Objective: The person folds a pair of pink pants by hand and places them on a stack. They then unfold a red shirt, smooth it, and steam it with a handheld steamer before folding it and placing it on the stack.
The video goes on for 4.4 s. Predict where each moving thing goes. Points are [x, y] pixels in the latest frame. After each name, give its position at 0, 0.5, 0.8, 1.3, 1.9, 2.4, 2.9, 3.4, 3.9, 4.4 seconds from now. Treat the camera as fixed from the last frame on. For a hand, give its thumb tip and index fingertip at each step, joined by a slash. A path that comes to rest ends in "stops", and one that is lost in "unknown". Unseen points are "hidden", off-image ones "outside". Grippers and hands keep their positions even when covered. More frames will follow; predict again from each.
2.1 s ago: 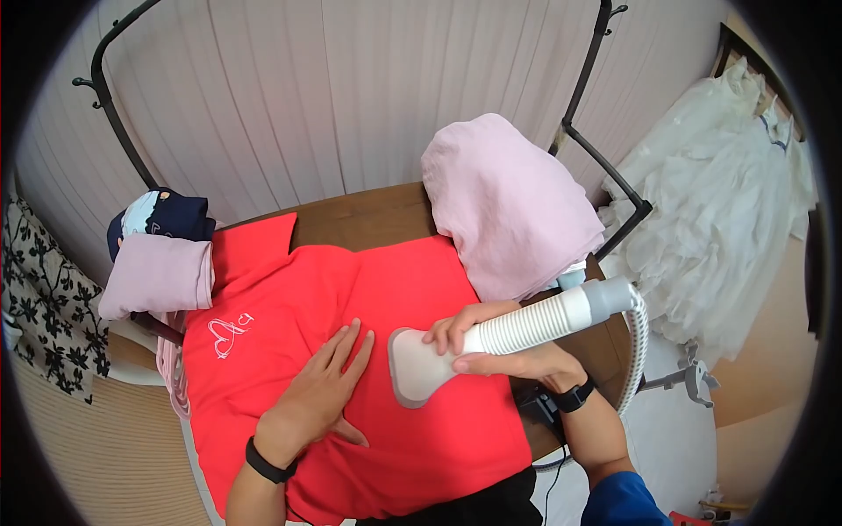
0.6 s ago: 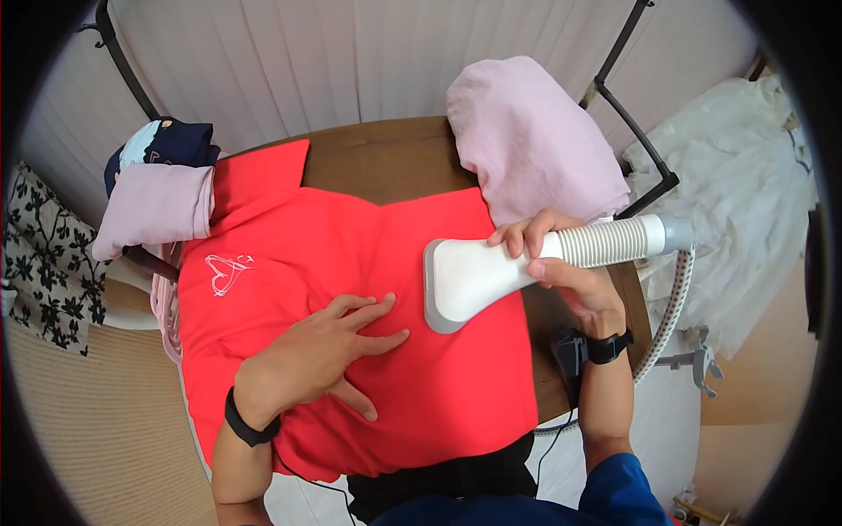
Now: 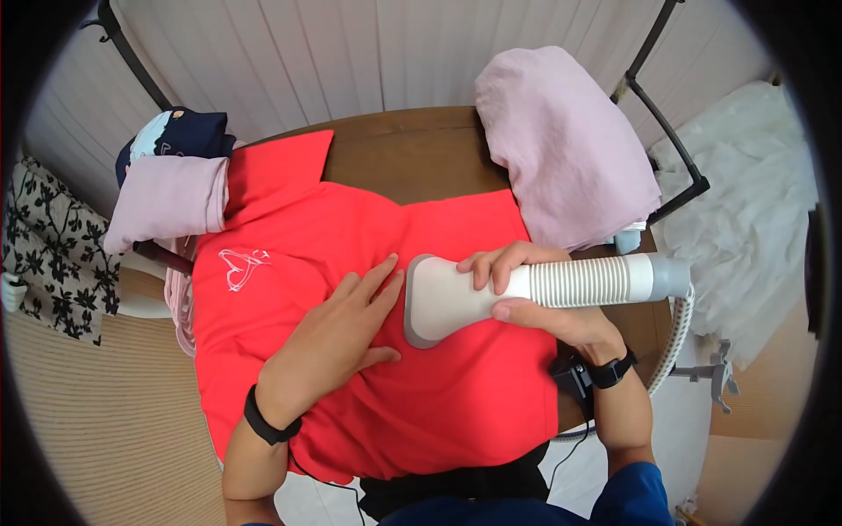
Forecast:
red shirt: [375, 329] [390, 320] [393, 320] [388, 323] [384, 336] [384, 334] [378, 327] stops
white handheld steamer: [526, 287] [617, 248] [622, 249] [574, 266] [570, 266] [625, 247] [544, 247] [505, 232] [618, 220] [620, 206]
left hand: [392, 355]/[401, 276] [391, 359]/[398, 277] [395, 358]/[399, 281] [412, 387]/[430, 335] [395, 344]/[379, 306] [379, 317]/[353, 258] [384, 326]/[354, 249] [381, 346]/[352, 252] [381, 354]/[358, 252] [377, 354]/[357, 251]
right hand: [495, 313]/[503, 293] [606, 266]/[608, 252] [608, 267]/[613, 253] [543, 293]/[555, 277] [537, 293]/[547, 277] [602, 266]/[609, 253] [513, 266]/[523, 251] [470, 246]/[476, 234] [587, 226]/[590, 222] [612, 200]/[615, 196]

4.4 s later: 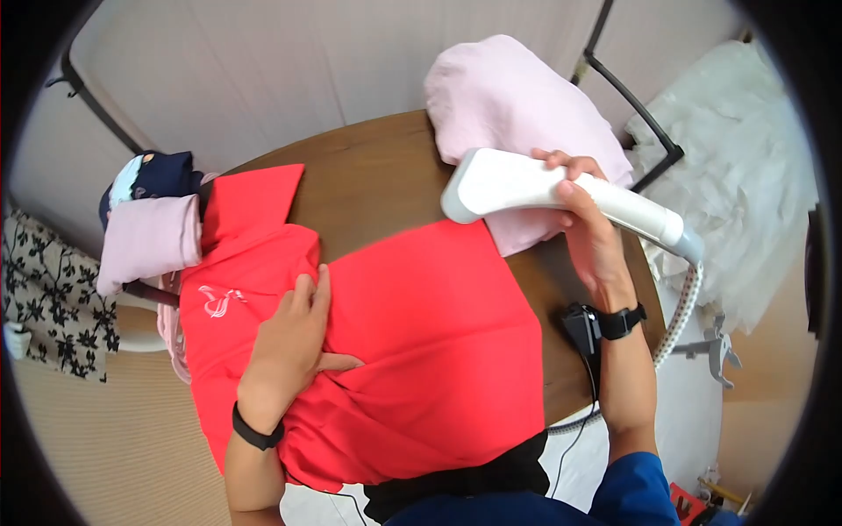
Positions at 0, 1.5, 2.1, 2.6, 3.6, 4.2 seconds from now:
red shirt: [362, 342] [362, 342] [362, 342] [362, 342] [350, 339] [373, 357]
left hand: [352, 366]/[320, 270] [362, 360]/[318, 273] [363, 359]/[319, 272] [363, 360]/[319, 272] [301, 286]/[271, 208] [364, 400]/[379, 300]

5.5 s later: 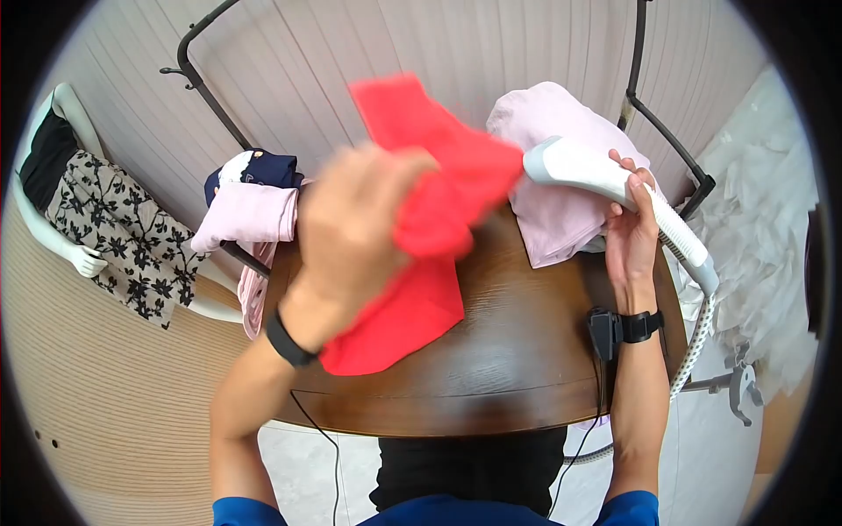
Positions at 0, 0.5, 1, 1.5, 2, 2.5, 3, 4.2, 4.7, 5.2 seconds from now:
red shirt: [421, 237] [448, 306] [453, 319] [430, 250] [428, 267] [419, 265] [418, 264] [413, 297] [430, 332] [434, 332]
left hand: [409, 213]/[422, 175] [503, 410]/[545, 361] [357, 283]/[378, 251] [264, 153]/[261, 143] [259, 287]/[273, 279] [395, 315]/[404, 270] [344, 273]/[352, 254] [436, 346]/[474, 316] [425, 264]/[434, 249] [392, 227]/[371, 228]

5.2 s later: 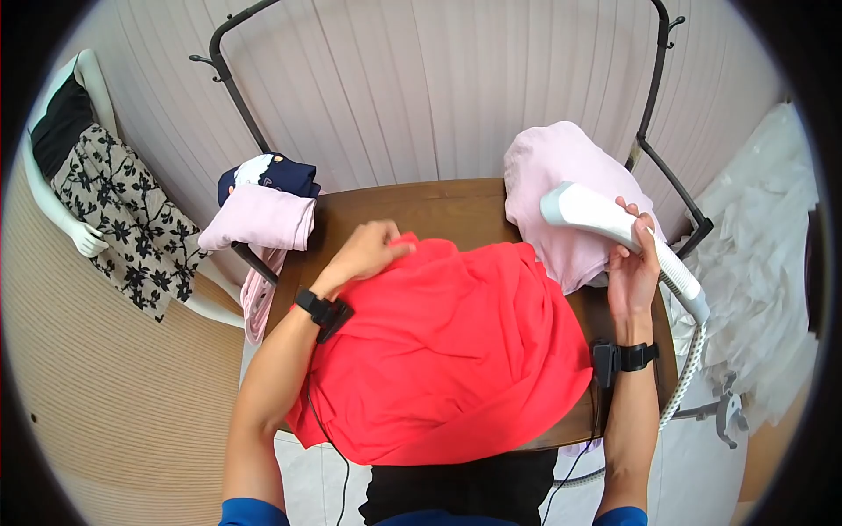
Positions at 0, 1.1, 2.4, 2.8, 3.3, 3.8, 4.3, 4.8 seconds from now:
red shirt: [441, 352] [429, 363] [415, 339] [434, 336] [432, 339] [426, 340] [426, 317] [430, 319]
left hand: [408, 247]/[387, 246] [424, 338]/[422, 343] [331, 120]/[333, 119] [416, 231]/[401, 224] [336, 260]/[340, 232] [407, 284]/[401, 252] [542, 354]/[537, 269] [493, 332]/[501, 284]

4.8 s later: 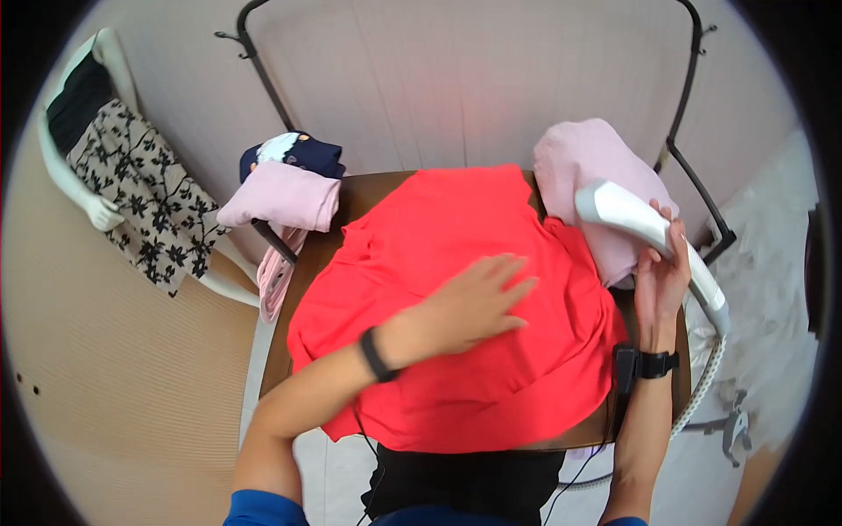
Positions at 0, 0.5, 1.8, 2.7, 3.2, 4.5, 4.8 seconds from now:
red shirt: [454, 309] [453, 318] [452, 320] [446, 317] [438, 298] [483, 309] [479, 312]
white handheld steamer: [662, 237] [661, 232] [668, 243] [672, 241] [708, 229] [712, 217] [703, 224]
left hand: [517, 327]/[529, 278] [340, 334]/[341, 298] [516, 263]/[494, 204] [556, 288]/[570, 261] [592, 191]/[577, 157] [454, 292]/[459, 259] [430, 290]/[424, 227]
right hand: [675, 226]/[671, 220] [675, 225]/[666, 210] [681, 233]/[674, 223] [687, 233]/[679, 220] [733, 240]/[722, 218] [738, 241]/[729, 216] [727, 236]/[717, 214]

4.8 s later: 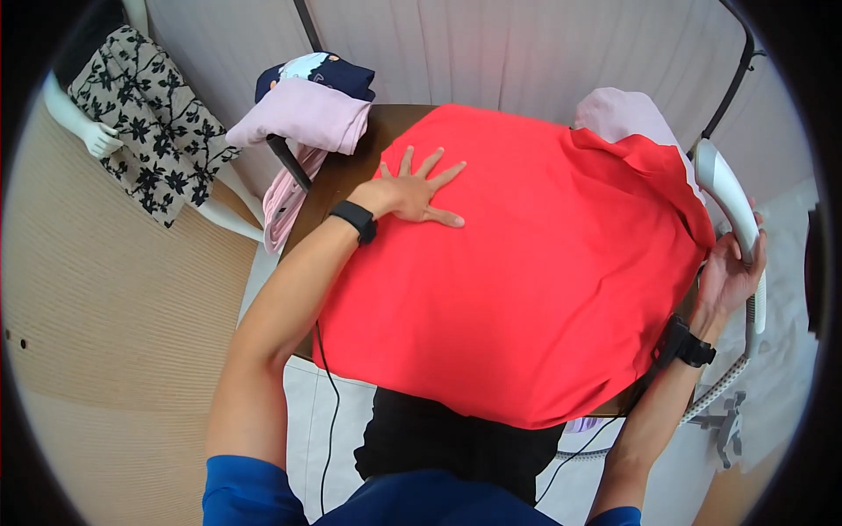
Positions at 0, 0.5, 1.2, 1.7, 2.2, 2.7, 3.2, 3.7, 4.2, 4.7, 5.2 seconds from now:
white handheld steamer: [742, 221] [737, 218] [728, 220] [723, 219] [709, 216] [533, 140] [443, 144] [458, 129] [473, 125] [579, 117] [486, 124]
left hand: [460, 232]/[459, 165] [455, 200]/[441, 142] [483, 301]/[486, 213] [541, 359]/[562, 266] [387, 187]/[374, 177] [370, 190]/[356, 194] [376, 186]/[369, 175] [368, 176]/[379, 161] [387, 196]/[397, 163] [399, 200]/[390, 164] [399, 204]/[390, 164]
right hand: [763, 240]/[756, 216] [757, 233]/[749, 209] [751, 235]/[742, 210] [748, 233]/[741, 212] [733, 224]/[727, 214] [514, 132]/[517, 130] [409, 150]/[415, 149] [423, 137]/[424, 135] [438, 132]/[437, 129] [559, 110]/[560, 112] [453, 125]/[456, 118]

